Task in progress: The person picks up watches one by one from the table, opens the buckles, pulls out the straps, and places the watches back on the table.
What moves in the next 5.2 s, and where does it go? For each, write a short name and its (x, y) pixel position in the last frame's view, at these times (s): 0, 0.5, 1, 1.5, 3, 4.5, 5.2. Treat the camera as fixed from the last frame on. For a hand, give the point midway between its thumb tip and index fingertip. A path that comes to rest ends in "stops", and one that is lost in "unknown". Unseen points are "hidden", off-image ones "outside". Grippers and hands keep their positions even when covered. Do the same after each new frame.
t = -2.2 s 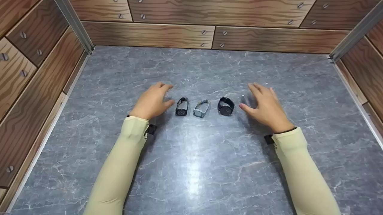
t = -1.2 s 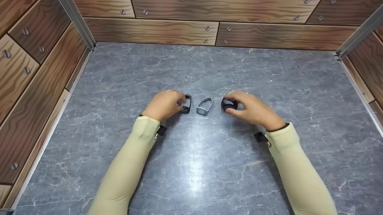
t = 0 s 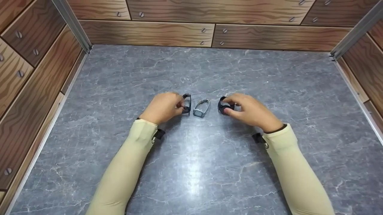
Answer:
black watch with thin strap: (186, 105) (191, 97) (199, 97) (206, 94) (217, 97) (213, 99) (211, 98)
left hand: (188, 110) (193, 106) (200, 106) (206, 104) (216, 110) (216, 100) (214, 103)
right hand: (228, 109) (228, 108) (228, 107) (226, 99) (226, 101) (225, 102) (222, 102)

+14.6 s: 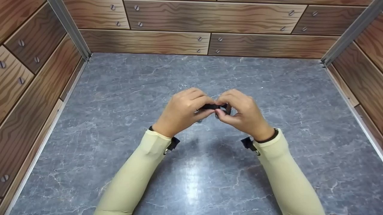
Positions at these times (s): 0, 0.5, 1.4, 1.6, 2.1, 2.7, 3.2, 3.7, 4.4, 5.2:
black watch with thin strap: (211, 107) (209, 109) (207, 120) (207, 120) (210, 117) (210, 113) (208, 114) (207, 114) (210, 115) (210, 107)

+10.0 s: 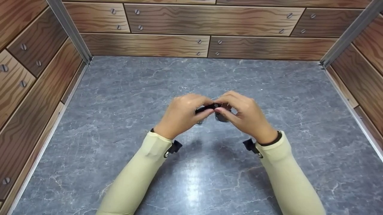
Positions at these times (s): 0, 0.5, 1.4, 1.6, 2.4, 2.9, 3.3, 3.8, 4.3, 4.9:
black watch with thin strap: (209, 107) (210, 106) (209, 108) (210, 108) (211, 105) (211, 108) (211, 109) (212, 108) (212, 110) (209, 116)

